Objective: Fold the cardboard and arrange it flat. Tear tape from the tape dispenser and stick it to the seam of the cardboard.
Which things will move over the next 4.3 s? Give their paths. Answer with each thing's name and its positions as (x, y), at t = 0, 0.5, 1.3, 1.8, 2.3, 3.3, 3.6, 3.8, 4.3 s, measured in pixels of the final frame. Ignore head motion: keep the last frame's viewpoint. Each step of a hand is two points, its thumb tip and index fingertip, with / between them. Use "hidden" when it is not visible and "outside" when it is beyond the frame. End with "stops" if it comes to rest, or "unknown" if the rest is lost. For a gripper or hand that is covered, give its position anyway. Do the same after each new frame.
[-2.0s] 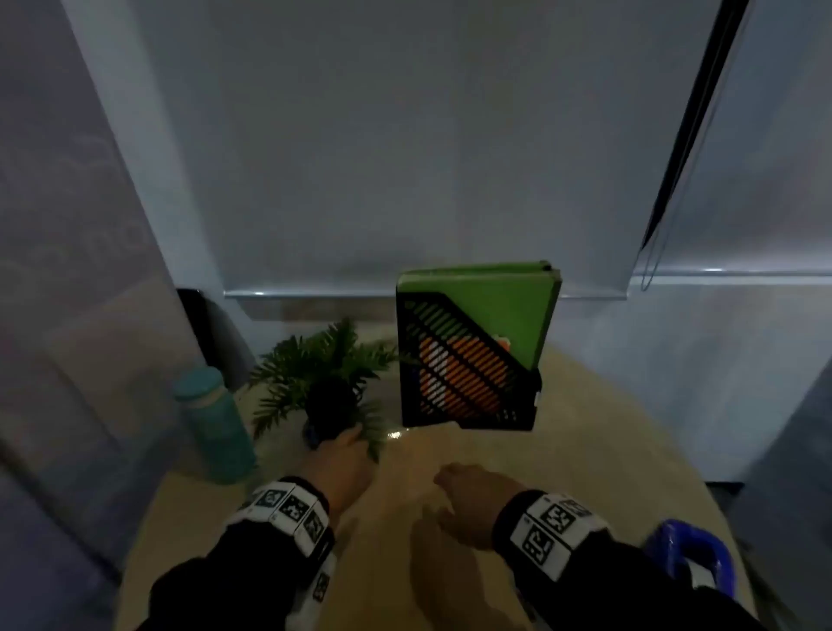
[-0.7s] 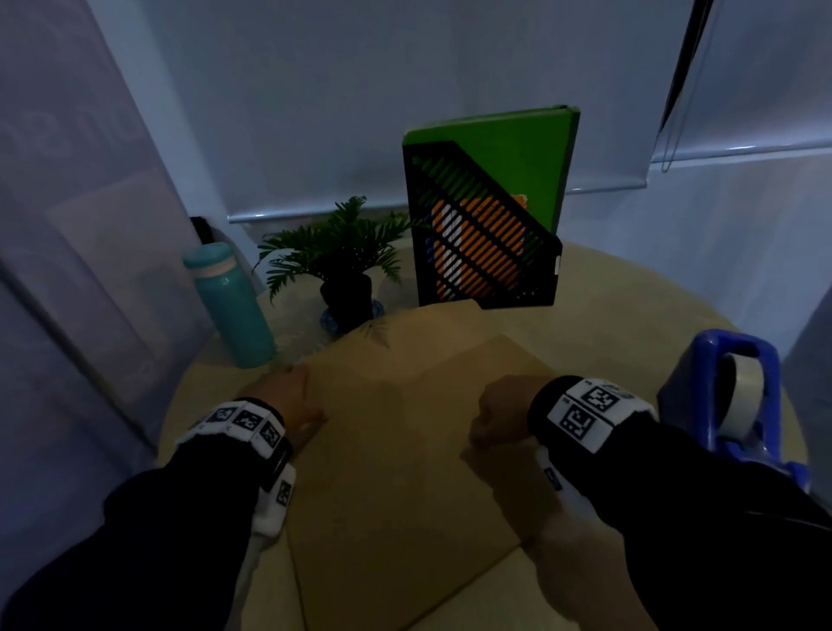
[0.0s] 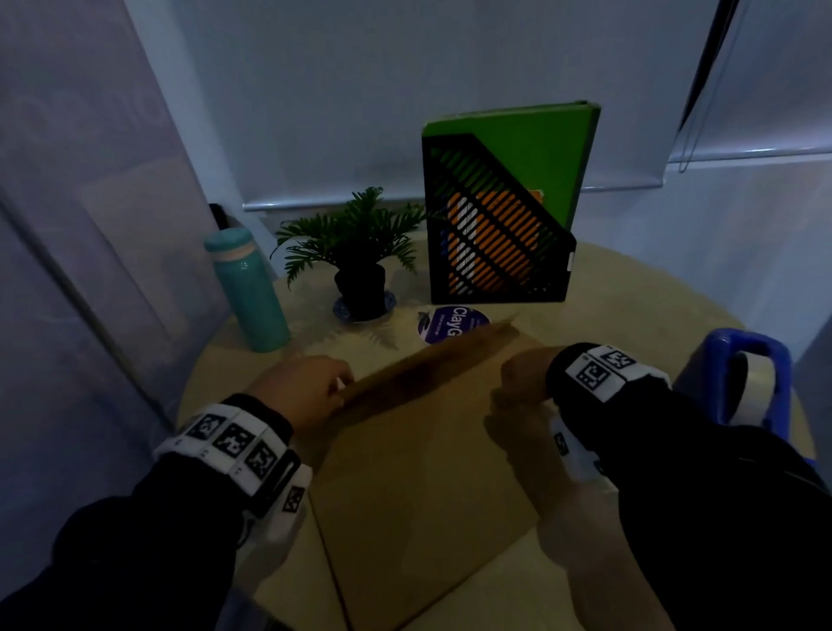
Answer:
brown cardboard envelope: (426, 468) (443, 476) (499, 450) (500, 420) (511, 418) (699, 396) stops
blue tape dispenser: (738, 393) (738, 393) (738, 393) (738, 393) (738, 393) (709, 439) (703, 439) (690, 420) (687, 418)
left hand: (344, 389)/(353, 375) (364, 460)/(358, 439) (421, 493)/(436, 415) (450, 474)/(419, 419) (447, 463)/(435, 424) (772, 483)/(745, 438) (760, 476)/(756, 453) (734, 446)/(732, 429) (713, 438)/(747, 428)
right hand: (491, 395)/(528, 407) (497, 398)/(536, 399) (475, 471)/(497, 438) (486, 459)/(484, 386) (510, 424)/(516, 369) (736, 347)/(748, 368) (733, 336)/(748, 367) (728, 334)/(740, 346) (730, 333)/(747, 343)

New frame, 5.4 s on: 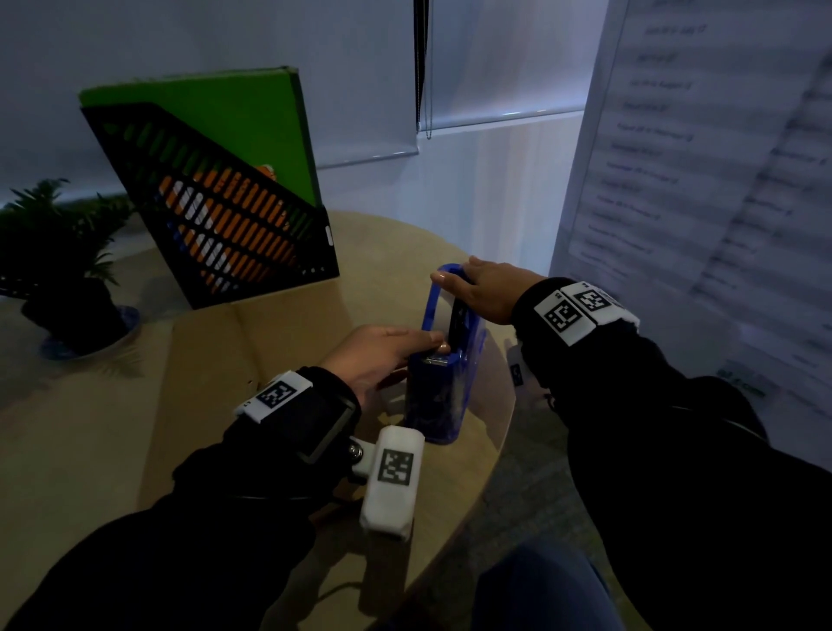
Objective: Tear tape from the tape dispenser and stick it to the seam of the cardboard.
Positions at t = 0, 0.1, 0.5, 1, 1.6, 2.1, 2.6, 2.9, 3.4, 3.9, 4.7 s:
blue tape dispenser: (446, 355) (445, 356) (444, 356) (445, 355) (445, 356) (444, 355) (444, 355) (444, 354) (445, 354) (444, 354) (445, 337)
strip of clear tape: hidden hidden hidden hidden hidden hidden hidden hidden (433, 375) (409, 389) (402, 263)
left hand: (443, 338)/(448, 352) (437, 321)/(442, 333) (430, 338)/(440, 358) (435, 361)/(444, 375) (431, 367)/(438, 381) (432, 372)/(438, 389) (436, 367)/(440, 386) (435, 373)/(431, 398) (433, 377)/(424, 399) (421, 391)/(404, 409) (444, 360)/(403, 269)
right hand: (433, 276)/(465, 284) (432, 277)/(466, 285) (432, 278)/(466, 287) (432, 277)/(466, 283) (433, 276)/(468, 281) (432, 275)/(468, 282) (434, 276)/(468, 285) (433, 274)/(468, 278) (435, 274)/(468, 278) (431, 273)/(464, 282) (411, 251)/(441, 279)

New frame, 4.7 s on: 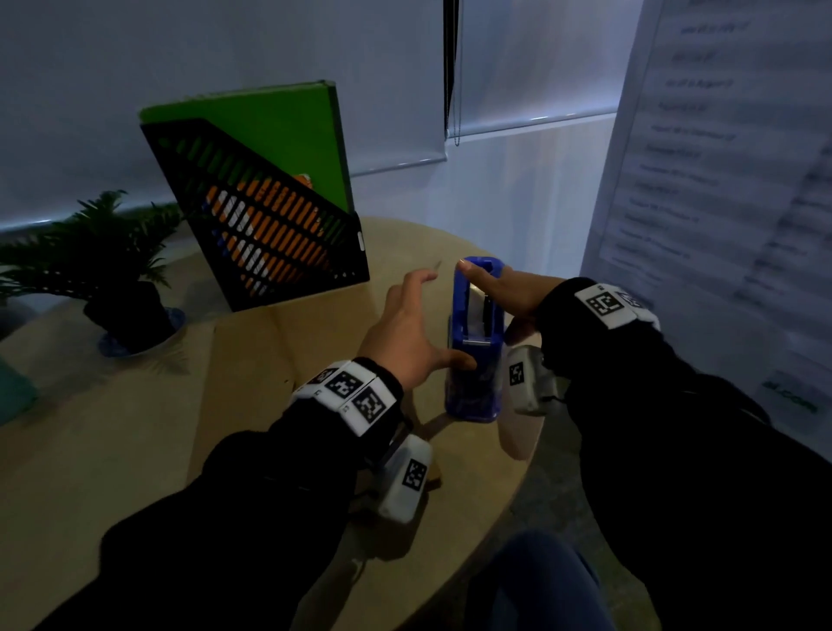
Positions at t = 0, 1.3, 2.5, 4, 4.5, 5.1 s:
blue tape dispenser: (476, 341) (482, 310) stops
strip of clear tape: (435, 268) (259, 337) (233, 405) (273, 499) stops
left hand: (477, 364)/(436, 274) (282, 416)/(270, 348) (235, 462)/(239, 436) (251, 505)/(263, 496) (249, 496)/(263, 501) (256, 511)/(261, 498)
right hand: (444, 255)/(472, 283) (268, 332)/(260, 320) (227, 395)/(239, 393) (260, 482)/(288, 477) (263, 482)/(287, 480) (263, 483)/(280, 487)

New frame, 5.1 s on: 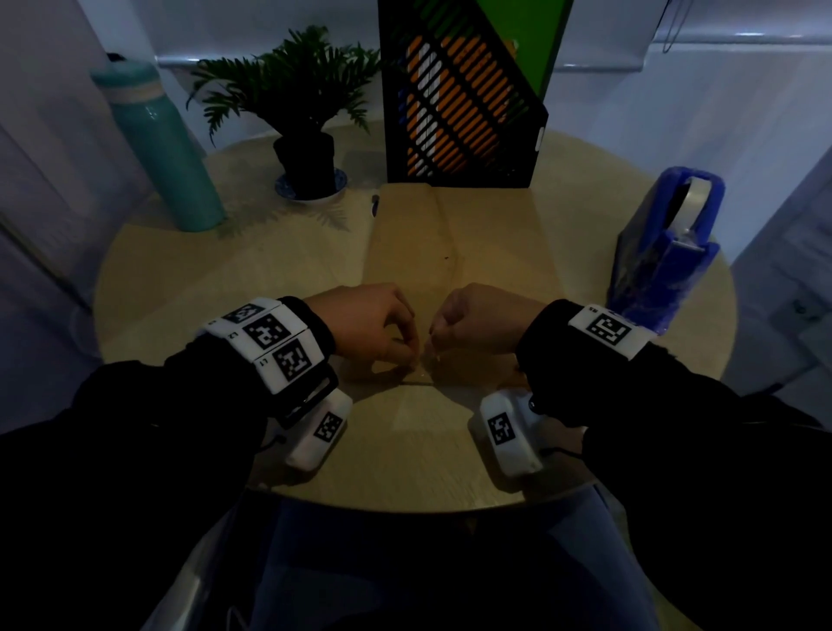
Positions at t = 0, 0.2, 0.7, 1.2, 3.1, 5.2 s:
left hand: (417, 361)/(417, 353) (422, 370)/(416, 353) (426, 372)/(414, 348) (429, 379)/(411, 352) (420, 384)/(412, 339) (420, 390)/(422, 302)
right hand: (425, 340)/(435, 350) (423, 344)/(434, 355) (428, 340)/(451, 344) (421, 348)/(439, 349) (433, 331)/(461, 307) (447, 299)/(456, 293)

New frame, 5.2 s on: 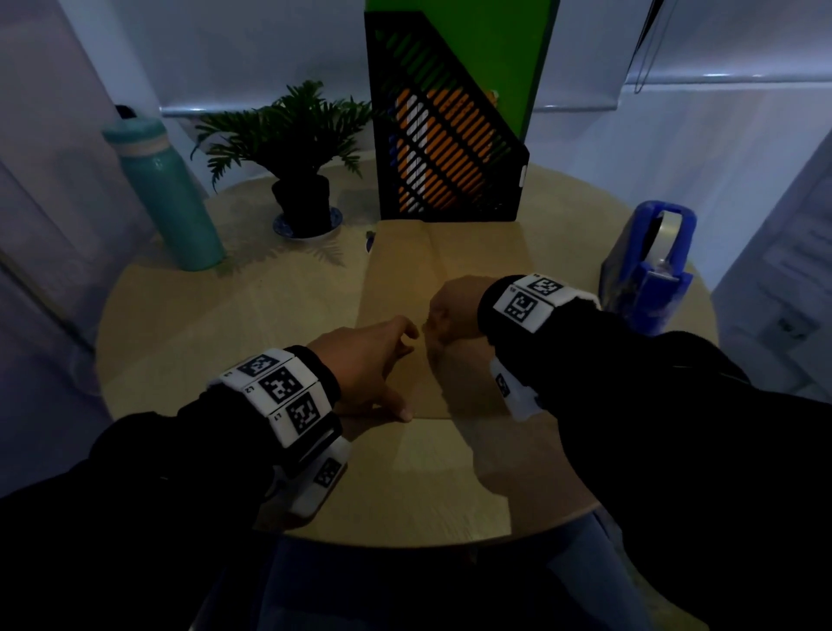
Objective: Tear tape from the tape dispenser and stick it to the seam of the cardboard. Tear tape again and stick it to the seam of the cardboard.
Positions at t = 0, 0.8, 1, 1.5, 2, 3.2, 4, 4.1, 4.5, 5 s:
brown cardboard envelope: (451, 310) (455, 334) (458, 323) stops
blue tape dispenser: (649, 267) (649, 267) (649, 267) (649, 267) (649, 267) (643, 284) (648, 288) stops
left hand: (415, 421)/(415, 334) (404, 374)/(404, 344) (404, 409)/(401, 344) (411, 406)/(413, 333) (604, 268)/(593, 259) (651, 263)/(674, 277) (656, 272)/(672, 282) (677, 262)/(682, 285) (685, 239)/(675, 258) (678, 258)/(679, 277)
right hand: (439, 331)/(448, 324) (466, 363)/(466, 356) (465, 366)/(464, 358) (463, 352)/(465, 341) (655, 192)/(642, 201) (681, 191)/(672, 228) (668, 193)/(664, 228) (667, 193)/(666, 230) (670, 197)/(672, 231) (668, 198)/(673, 230)

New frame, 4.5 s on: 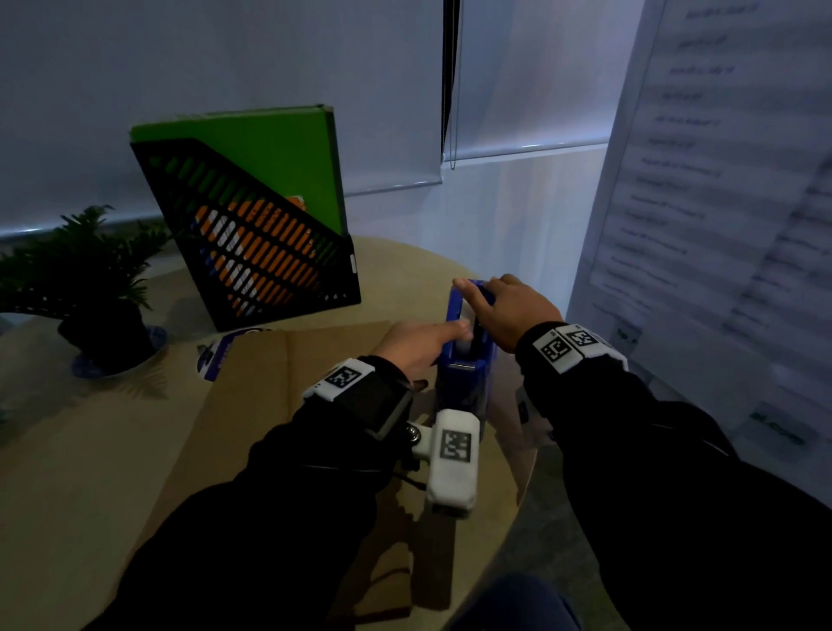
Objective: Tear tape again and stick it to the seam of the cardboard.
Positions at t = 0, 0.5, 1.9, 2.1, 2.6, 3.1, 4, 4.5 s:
blue tape dispenser: (465, 362) (465, 364) (466, 367) (465, 367) (466, 367) (466, 366) (460, 341) (460, 341)
strip of clear tape: hidden hidden (464, 382) (464, 383) (464, 384) (462, 399) (260, 383) (199, 411)
left hand: (472, 321)/(473, 336) (467, 343)/(470, 361) (466, 373)/(471, 385) (469, 374)/(470, 393) (464, 379)/(464, 402) (463, 395)/(454, 417) (250, 411)/(265, 395) (195, 440)/(209, 418)
right hand: (459, 280)/(480, 300) (458, 281)/(480, 300) (454, 282)/(479, 307) (454, 284)/(480, 306) (456, 283)/(483, 312) (459, 282)/(482, 309) (263, 373)/(258, 374) (190, 392)/(201, 401)

